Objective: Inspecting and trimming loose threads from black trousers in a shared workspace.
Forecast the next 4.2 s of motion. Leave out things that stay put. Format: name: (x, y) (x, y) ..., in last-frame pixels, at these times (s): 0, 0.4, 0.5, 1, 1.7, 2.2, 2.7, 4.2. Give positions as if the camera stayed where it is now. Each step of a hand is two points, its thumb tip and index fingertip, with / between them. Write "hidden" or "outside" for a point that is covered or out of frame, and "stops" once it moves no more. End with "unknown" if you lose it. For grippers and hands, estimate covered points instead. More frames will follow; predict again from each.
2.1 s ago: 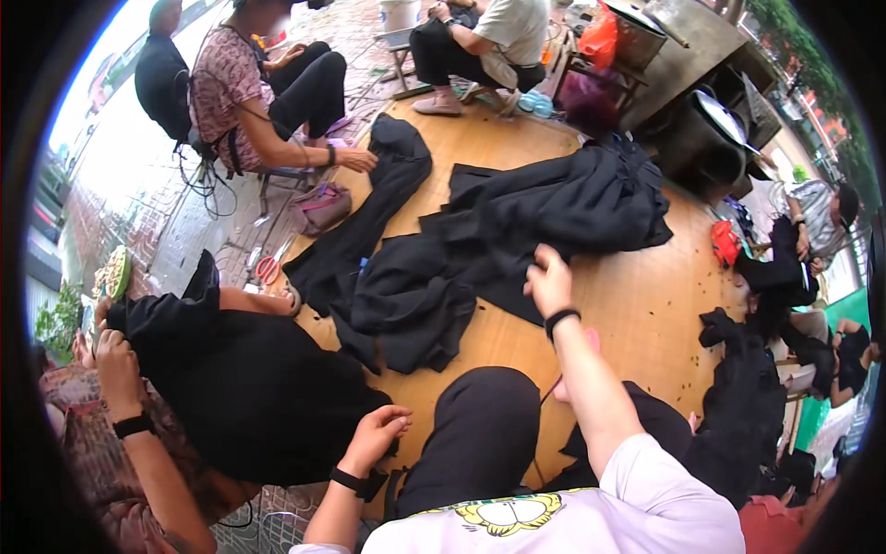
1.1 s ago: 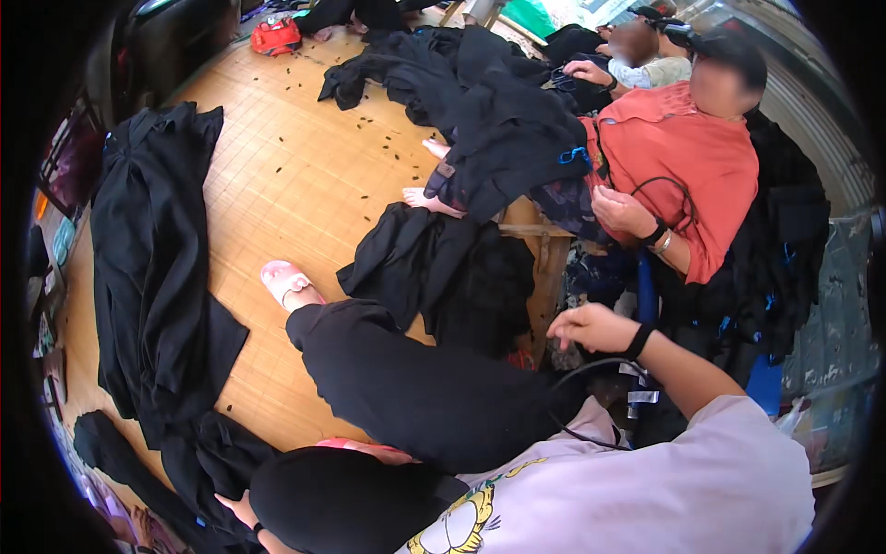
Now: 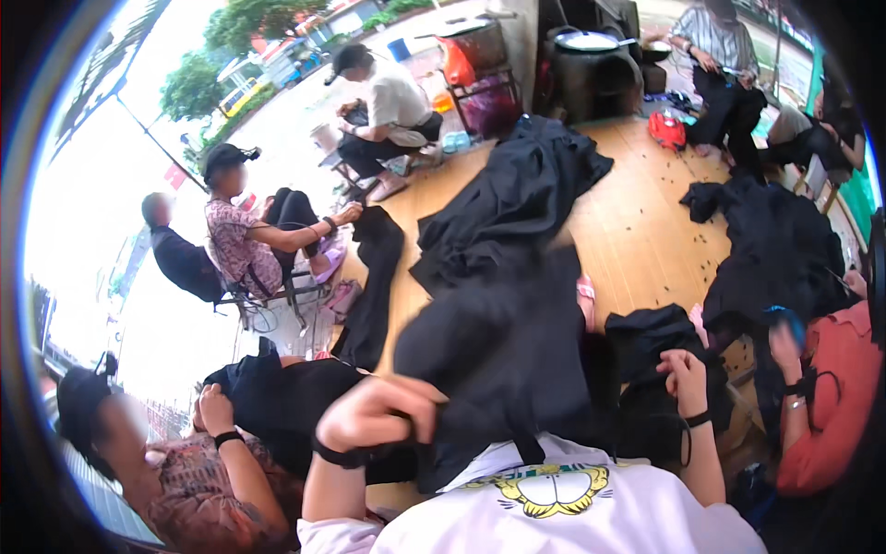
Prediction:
black trousers with blue tie: (496, 357) (517, 373) (516, 371) (514, 358) (572, 339) (586, 368) (599, 335) (592, 323)
left hand: (392, 426)/(415, 426) (416, 406)/(422, 406) (421, 400)/(426, 404) (449, 348)/(444, 323) (520, 397)/(518, 350) (453, 376)/(477, 351) (483, 405)/(490, 365) (441, 398)/(463, 370)
right hand: (673, 354)/(664, 358) (647, 312)/(639, 312) (609, 295)/(604, 292) (621, 283)/(621, 268) (635, 389)/(639, 377) (645, 375)/(653, 376) (641, 378)/(652, 365) (626, 374)/(629, 358)

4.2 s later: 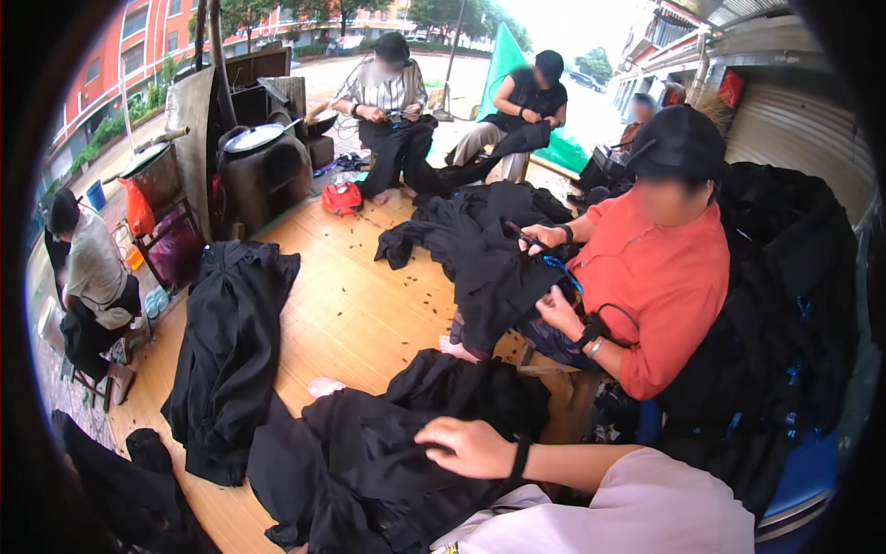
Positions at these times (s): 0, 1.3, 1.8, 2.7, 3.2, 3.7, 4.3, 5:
black trousers with blue tie: (367, 468) (354, 454) (318, 477) (327, 466) (321, 446) (315, 443) (323, 444) (358, 481)
left hand: outside/(307, 551) (365, 538)/(310, 505) (347, 533)/(294, 514) (347, 532)/(296, 512) (336, 536)/(290, 514) outside (359, 531)/(348, 494) outside/(362, 536)
right hand: (432, 454)/(423, 440) (366, 333)/(365, 332) (392, 391)/(388, 385) (393, 478)/(379, 452) (384, 477)/(371, 454) (373, 478)/(361, 457) (376, 479)/(366, 457) (438, 440)/(433, 434)

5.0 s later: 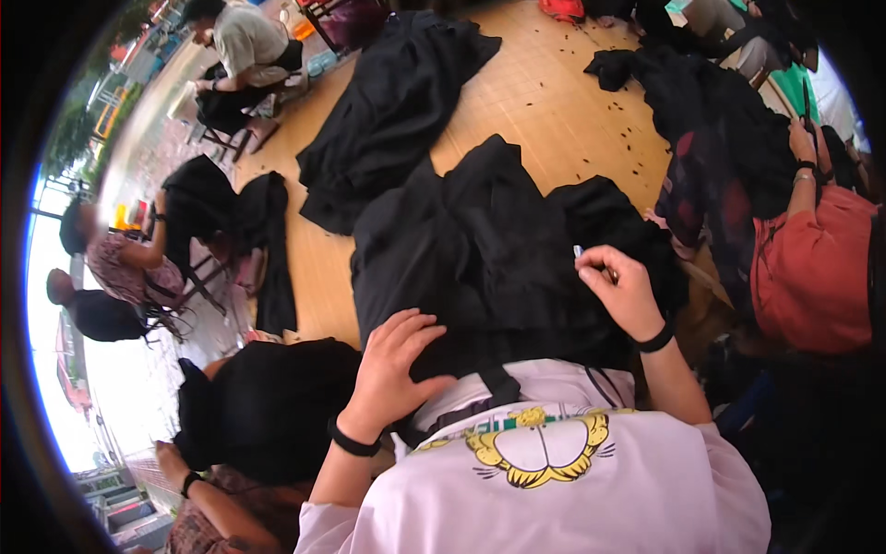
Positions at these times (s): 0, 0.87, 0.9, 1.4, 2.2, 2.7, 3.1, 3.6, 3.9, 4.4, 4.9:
black trousers with blue tie: (478, 270) (463, 279) (466, 275) (465, 264) (460, 266) (467, 244) (477, 232) (499, 231) (517, 235) (504, 241) (514, 276)
black thread snips: (606, 274) (582, 259) (586, 254) (587, 221) hidden hidden hidden hidden hidden hidden hidden
left hand: (446, 377)/(444, 332) (378, 329)/(387, 291) (372, 325)/(379, 286) (371, 266)/(389, 275) (354, 285)/(357, 267) (488, 303)/(507, 291) (505, 292)/(522, 276) (518, 277)/(501, 259) (497, 272)/(495, 257) (506, 302)/(503, 282) (502, 241)/(519, 190)
right hand: (584, 273)/(582, 264) (557, 273)/(557, 267) (560, 262)/(564, 263) (559, 225)/(560, 232) (539, 178)/(535, 166) (548, 277)/(551, 253) (536, 288)/(546, 263) (531, 238)/(524, 220) (547, 234)/(533, 220) (526, 240)/(503, 247) (571, 237)/(535, 239)

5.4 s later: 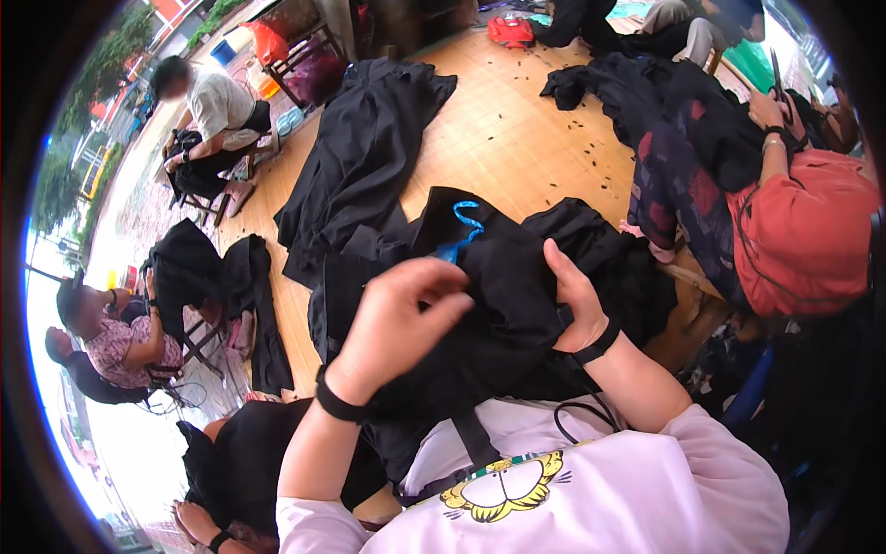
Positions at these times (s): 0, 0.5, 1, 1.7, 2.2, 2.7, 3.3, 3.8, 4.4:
black trousers with blue tie: (464, 312) (464, 312) (438, 316) (438, 314) (416, 321) (416, 329) (429, 308) (422, 309) (401, 334)
black thread snips: hidden hidden hidden (588, 249) hidden hidden (463, 239) (457, 242) hidden
left hand: (457, 305)/(456, 283) (450, 307)/(463, 295) (387, 291)/(402, 292) (414, 288)/(428, 293) (426, 322)/(419, 298) (431, 309)/(436, 305) (444, 330)/(445, 315) (440, 332)/(452, 308) (363, 365)/(355, 318)
right hand: (544, 241)/(493, 247) (557, 227)/(497, 231) (522, 277)/(498, 266) (542, 248)/(542, 232) (481, 235)/(473, 234) (470, 300)/(447, 269) (445, 264)/(448, 261) (444, 272)/(446, 269) (494, 343)/(494, 343)

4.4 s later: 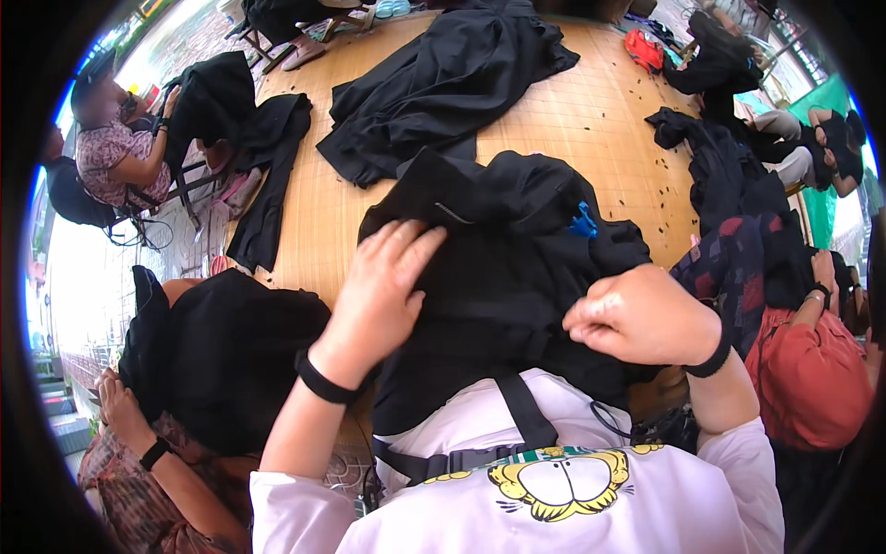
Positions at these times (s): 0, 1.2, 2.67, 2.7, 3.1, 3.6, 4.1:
black trousers with blue tie: (491, 277) (501, 268) (478, 263) (478, 263) (513, 276) (523, 272) (516, 271)
black thread snips: hidden hidden (577, 209) (575, 212) (615, 257) (641, 290) (689, 303)
left hand: (413, 289)/(439, 233) (395, 260)/(388, 247) (482, 321)/(501, 310) (482, 323)/(501, 312) (376, 342)/(370, 322) (382, 268)/(391, 246) (373, 305)/(379, 274)
right hand: (592, 333)/(587, 332) (445, 262)/(434, 249) (545, 199)/(536, 212) (545, 202)/(535, 215) (675, 262)/(661, 255) (627, 274)/(627, 275) (655, 303)/(664, 285)

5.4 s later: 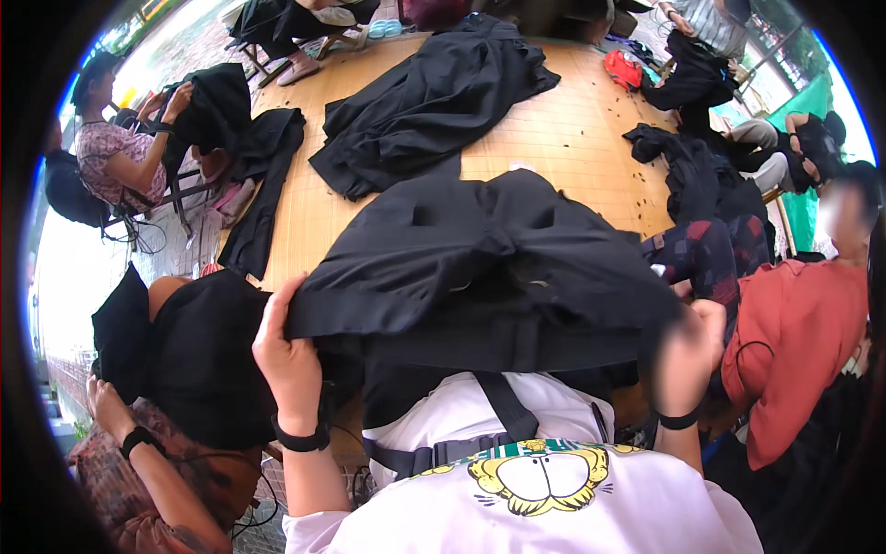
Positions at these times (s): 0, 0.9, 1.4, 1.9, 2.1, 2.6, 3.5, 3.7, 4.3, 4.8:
black trousers with blue tie: (482, 277) (456, 287) (460, 282) (454, 282) (451, 281) (449, 275) (452, 276) (454, 271) (455, 272) (476, 281)
black thread snips: hidden (558, 394) (577, 386) (519, 316) (499, 320) (487, 316) (514, 311) (498, 318) (532, 298) (674, 248)
left hand: (300, 317)/(299, 277) (410, 355)/(431, 342) (437, 339)/(442, 348) (451, 346)/(449, 335) (450, 342)/(450, 330) (446, 338)/(452, 327) (445, 338)/(449, 328) (448, 335)/(449, 328) (433, 336)/(420, 344) (424, 358)/(400, 379)
right hand: (678, 319)/(684, 316) (545, 402)/(519, 391) (561, 395)/(534, 367) (517, 340)/(501, 291) (497, 338)/(495, 304) (488, 329)/(486, 303) (501, 324)/(505, 295) (493, 330)/(494, 301) (517, 308)/(521, 283) (658, 262)/(670, 221)

